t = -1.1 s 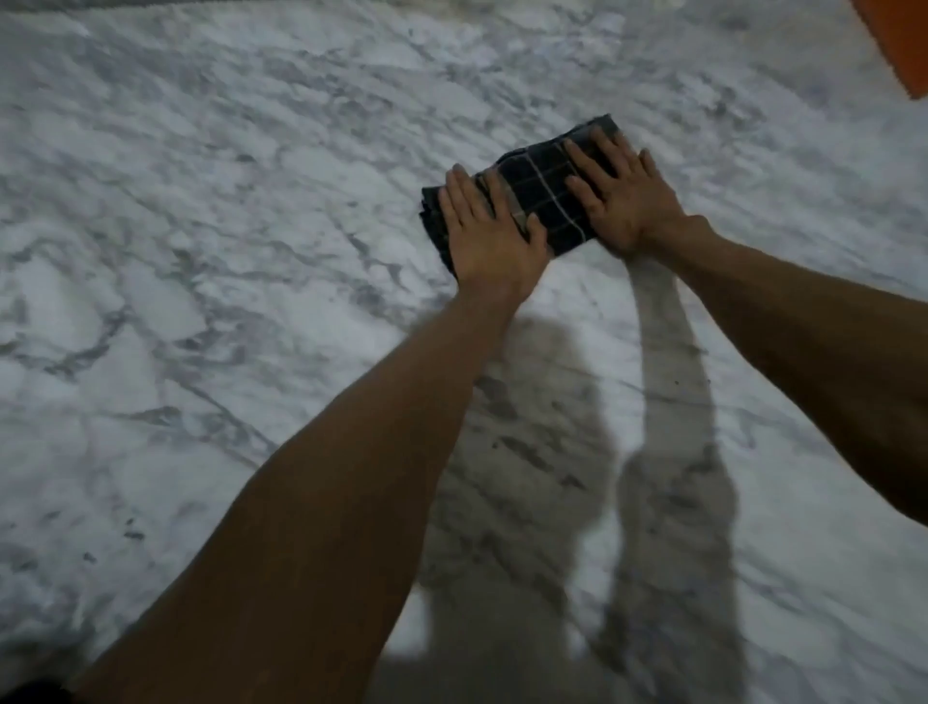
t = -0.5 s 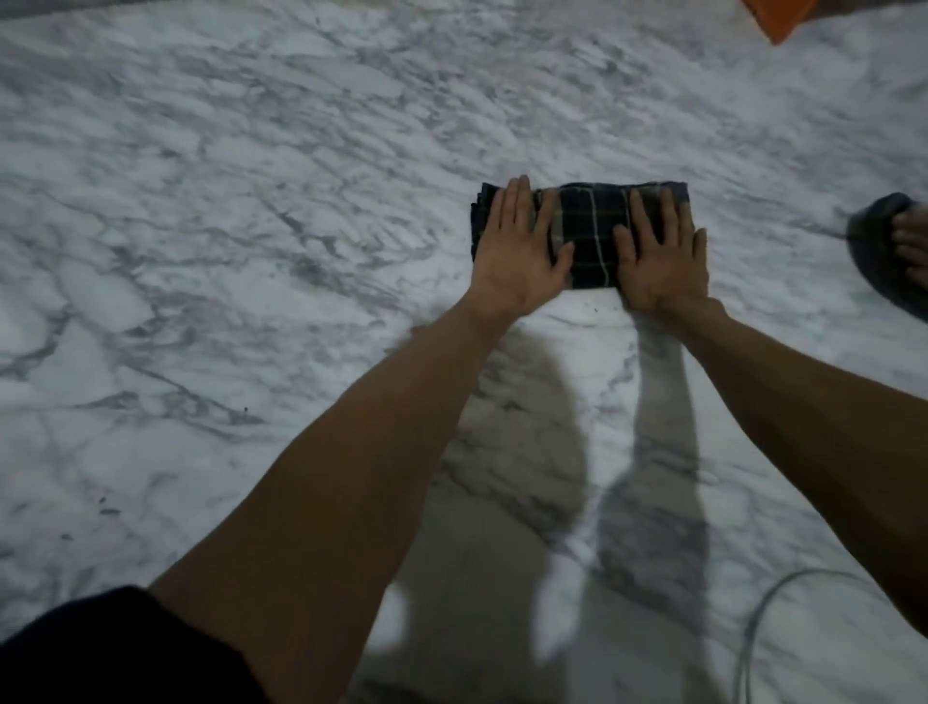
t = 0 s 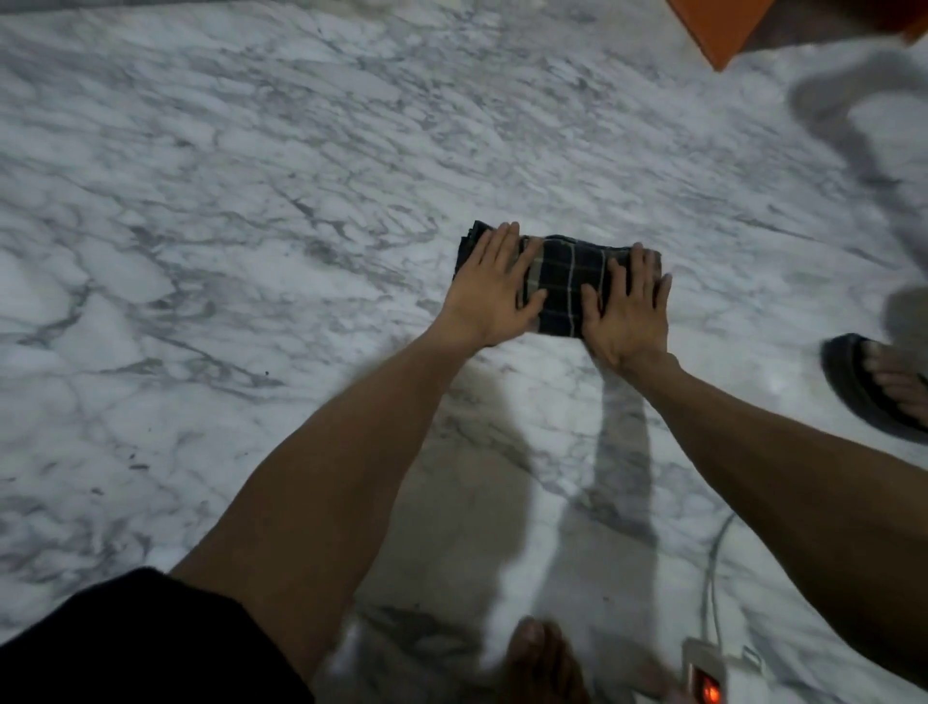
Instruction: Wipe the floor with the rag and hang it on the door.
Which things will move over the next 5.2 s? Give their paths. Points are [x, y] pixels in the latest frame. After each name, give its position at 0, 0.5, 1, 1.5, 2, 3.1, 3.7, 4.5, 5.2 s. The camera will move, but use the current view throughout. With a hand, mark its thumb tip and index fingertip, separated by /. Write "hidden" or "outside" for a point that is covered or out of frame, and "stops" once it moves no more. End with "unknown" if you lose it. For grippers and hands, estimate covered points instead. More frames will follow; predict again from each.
dark plaid rag: [563, 284] [403, 313] [90, 344] outside outside outside hidden hidden hidden
left hand: [541, 291]/[527, 239] [362, 319]/[368, 265] outside outside outside outside unknown
right hand: [589, 286]/[617, 264] [404, 334]/[439, 295] [34, 376]/[80, 317] outside outside outside unknown

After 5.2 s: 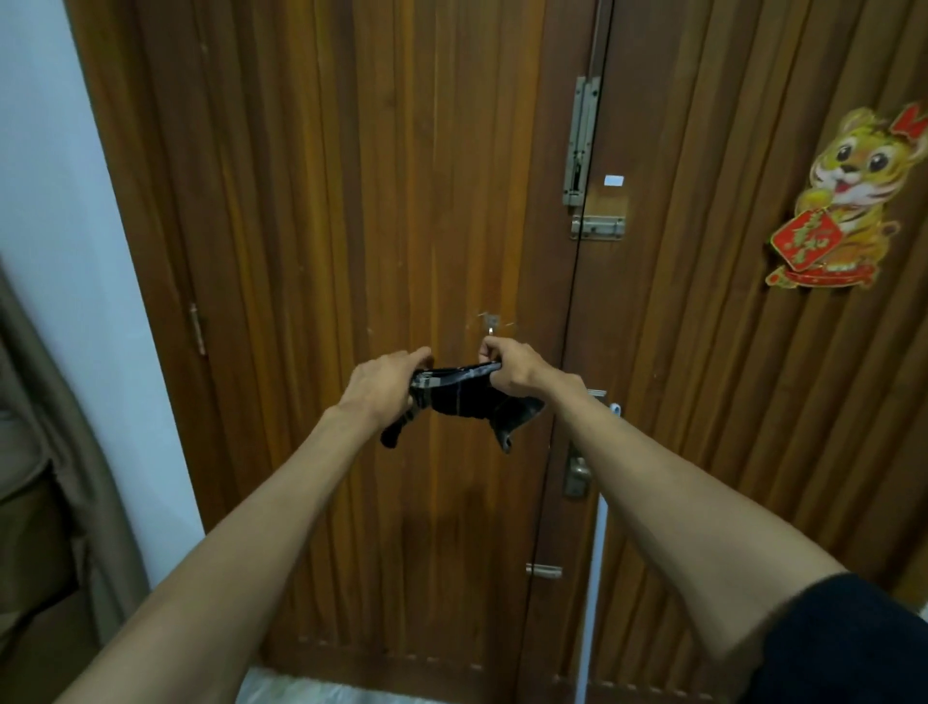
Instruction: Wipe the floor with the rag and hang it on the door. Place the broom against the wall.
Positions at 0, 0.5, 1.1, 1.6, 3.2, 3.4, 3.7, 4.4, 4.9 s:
dark plaid rag: [461, 396] [496, 380] [487, 366] [494, 373] [494, 373] [494, 373] hidden hidden hidden
purple broom with gray handle: [594, 581] [594, 581] [594, 581] [594, 581] [648, 588] [706, 633] outside outside hidden
left hand: [407, 389]/[426, 356] [474, 346]/[465, 341] [464, 356]/[468, 338] [471, 400]/[442, 387] unknown
right hand: [503, 375]/[486, 367] [505, 344]/[515, 342] [507, 352]/[510, 338] [513, 390]/[534, 376] [655, 500]/[660, 497] [725, 518]/[734, 518] outside unknown

